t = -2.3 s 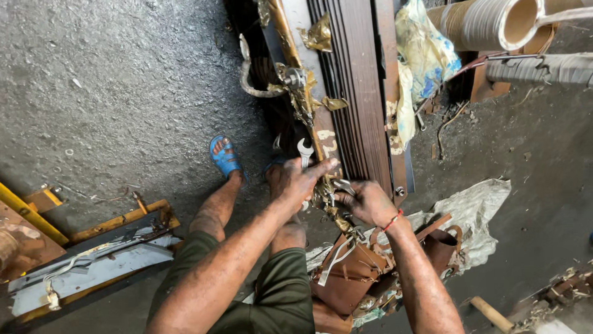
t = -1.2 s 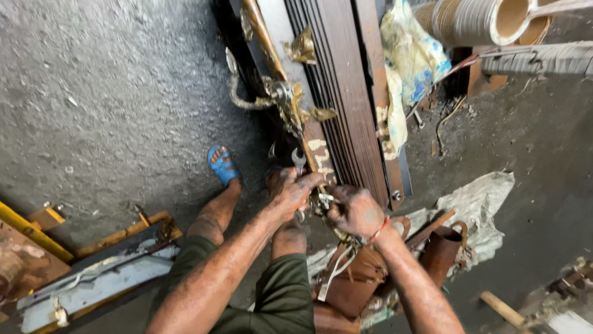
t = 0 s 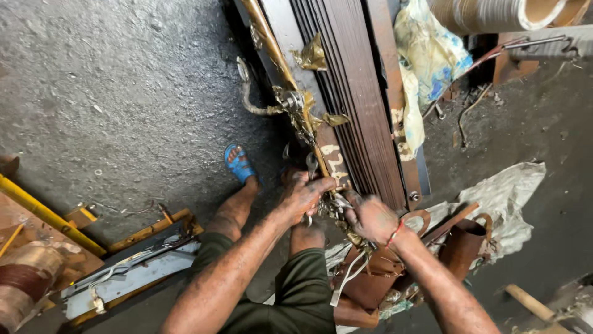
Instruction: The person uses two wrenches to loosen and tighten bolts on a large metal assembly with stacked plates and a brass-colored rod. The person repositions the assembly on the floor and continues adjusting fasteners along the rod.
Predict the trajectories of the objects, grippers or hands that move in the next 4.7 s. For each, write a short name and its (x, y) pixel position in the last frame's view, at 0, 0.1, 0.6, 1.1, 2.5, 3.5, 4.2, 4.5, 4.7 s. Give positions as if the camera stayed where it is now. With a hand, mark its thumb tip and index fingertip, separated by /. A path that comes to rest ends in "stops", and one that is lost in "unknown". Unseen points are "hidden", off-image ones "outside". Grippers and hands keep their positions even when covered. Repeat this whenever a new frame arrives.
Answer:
silver open-ended wrench: (310, 188) (309, 192) (284, 197) outside hidden hidden hidden hidden hidden
silver open-ended wrench: (345, 204) (345, 205) (346, 243) outside hidden hidden hidden hidden hidden
metal bolt with washers: hidden hidden (372, 211) outside hidden hidden hidden hidden hidden
left hand: (332, 187)/(318, 184) (328, 184)/(307, 177) (296, 185)/(300, 182) outside/(227, 333) unknown
right hand: (347, 212)/(349, 204) (347, 209)/(347, 202) (381, 210)/(372, 209) outside/(294, 311) unknown

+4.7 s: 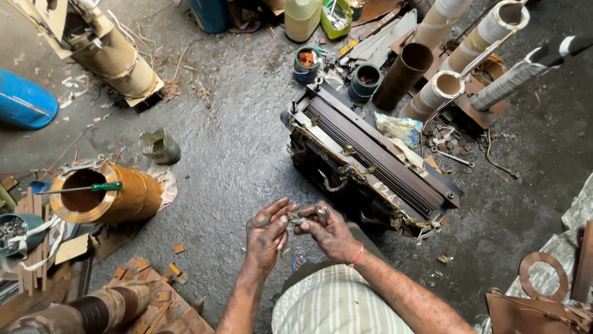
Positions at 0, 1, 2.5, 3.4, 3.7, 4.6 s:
silver open-ended wrench: (261, 221) (295, 164) (267, 129) (269, 128) (269, 131) (268, 140)
silver open-ended wrench: (322, 216) (352, 160) (314, 147) (318, 152) (320, 154) hidden
metal bolt with washers: (296, 220) (324, 170) (298, 148) (300, 147) (300, 149) (297, 162)
left hand: (285, 222)/(288, 205) (321, 156)/(319, 155) (291, 130)/(294, 133) (292, 131)/(296, 127) (292, 135)/(296, 135) (292, 144)/(297, 137)
right hand: (305, 225)/(302, 217) (340, 163)/(344, 145) (301, 137)/(311, 126) (305, 135)/(308, 123) (309, 137)/(307, 123) (315, 137)/(301, 157)

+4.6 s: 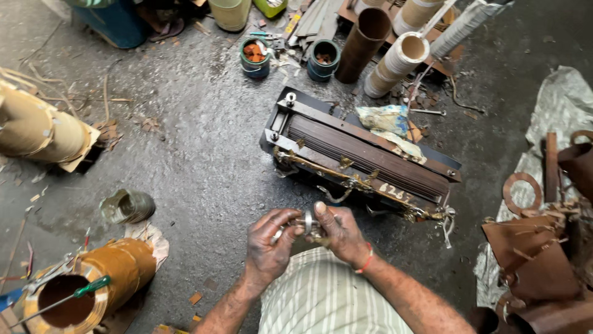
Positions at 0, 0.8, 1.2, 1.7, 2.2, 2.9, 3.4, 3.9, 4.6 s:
silver open-ended wrench: (277, 235) (322, 177) (343, 145) (329, 140) (320, 120) (316, 174) (313, 211) (326, 207) (328, 213)
silver open-ended wrench: hidden (372, 172) (379, 143) (368, 129) (362, 137) (435, 145) (361, 221) (366, 210) (355, 204)
metal bolt with washers: (308, 223) (343, 171) (358, 143) (344, 140) (327, 121) (312, 110) (305, 116) stops
left hand: (304, 228)/(304, 215) (341, 170)/(337, 167) (359, 140)/(355, 138) (344, 135)/(340, 135) (325, 116)/(325, 111) (319, 109)/(314, 107) (329, 208)/(328, 209) (342, 207)/(338, 200) (341, 207)/(337, 206)
right hand: (321, 206)/(313, 224) (359, 165)/(352, 163) (371, 136)/(366, 141) (360, 124)/(352, 136) (352, 132)/(360, 139) (421, 130)/(419, 133) (362, 233)/(357, 220) (374, 216)/(374, 212) (364, 209)/(363, 202)

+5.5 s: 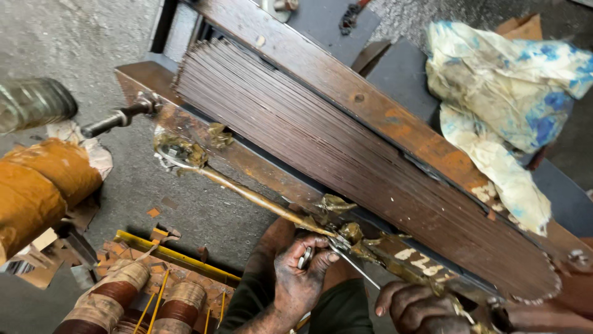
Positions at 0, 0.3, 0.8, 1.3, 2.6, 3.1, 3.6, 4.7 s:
silver open-ended wrench: (305, 257) (299, 283) (318, 209) (319, 201) hidden hidden hidden hidden
silver open-ended wrench: (363, 274) (356, 270) (385, 286) (386, 276) (374, 278) (400, 264) (397, 262) (348, 243)
left hand: (333, 253)/(326, 243) (339, 270)/(314, 235) (353, 262)/(352, 254) (353, 257)/(350, 245) (436, 258)/(429, 248) (455, 265)/(446, 259) (469, 269)/(458, 260) (431, 231)/(411, 221)
right hand: (392, 277)/(416, 288) outside outside outside/(464, 305) outside (490, 321)/(466, 314) (525, 332)/(482, 316) (411, 295)/(380, 276)

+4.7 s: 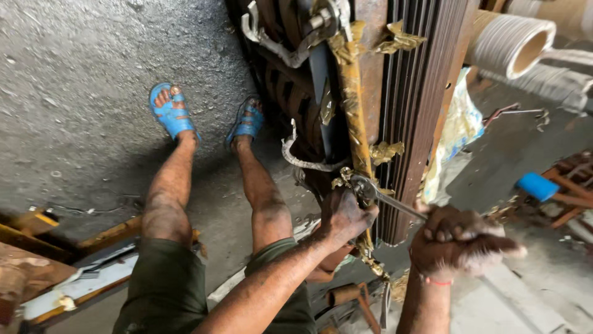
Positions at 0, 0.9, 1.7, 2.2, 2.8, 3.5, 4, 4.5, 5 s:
silver open-ended wrench: (400, 206) (387, 161) (385, 138) (385, 143) (395, 170) (356, 105) (398, 141) (392, 227) (400, 233)
left hand: (373, 208)/(358, 197) (363, 186)/(350, 170) (360, 184)/(351, 168) (362, 187)/(355, 172) (382, 152)/(338, 112) (382, 145)/(357, 137) (345, 169)/(340, 144) (369, 207)/(362, 195) (375, 217)/(371, 211)
right hand: (521, 250)/(460, 236) (503, 137)/(451, 145) (501, 151)/(449, 151) (477, 83)/(446, 108) (476, 113)/(436, 84) (347, 89)/(392, 7) (438, 110)/(440, 102) (412, 248)/(413, 239) (464, 284)/(452, 254)

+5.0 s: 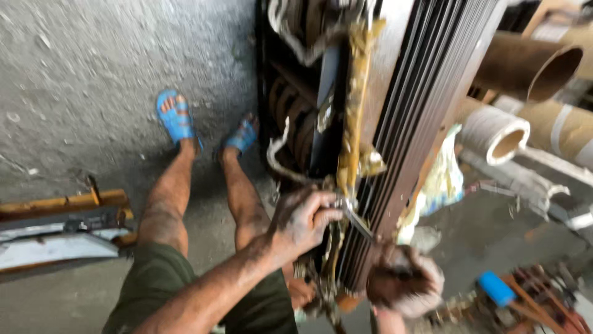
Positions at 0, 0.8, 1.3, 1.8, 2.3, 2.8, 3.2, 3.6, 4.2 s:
silver open-ended wrench: hidden hidden (260, 252) (257, 235) (369, 277) (382, 233) (369, 244) (393, 235) (405, 257)
silver open-ended wrench: (363, 228) (301, 214) (260, 205) (247, 209) (272, 197) (312, 190) (324, 200) (337, 203) (333, 183)
left hand: (337, 213)/(333, 204) (342, 225)/(326, 195) (244, 168)/(286, 186) (229, 157)/(257, 185) (294, 213)/(298, 196) (342, 211)/(334, 188) (351, 208)/(349, 193) (358, 205)/(353, 189) (383, 239)/(378, 208)
right hand: (436, 293)/(423, 255) (472, 302)/(430, 279) (338, 229)/(319, 230) (250, 258)/(246, 252) (351, 259)/(348, 253) (389, 244)/(388, 232) (374, 256)/(370, 236) (403, 245)/(397, 229) (460, 275)/(471, 248)

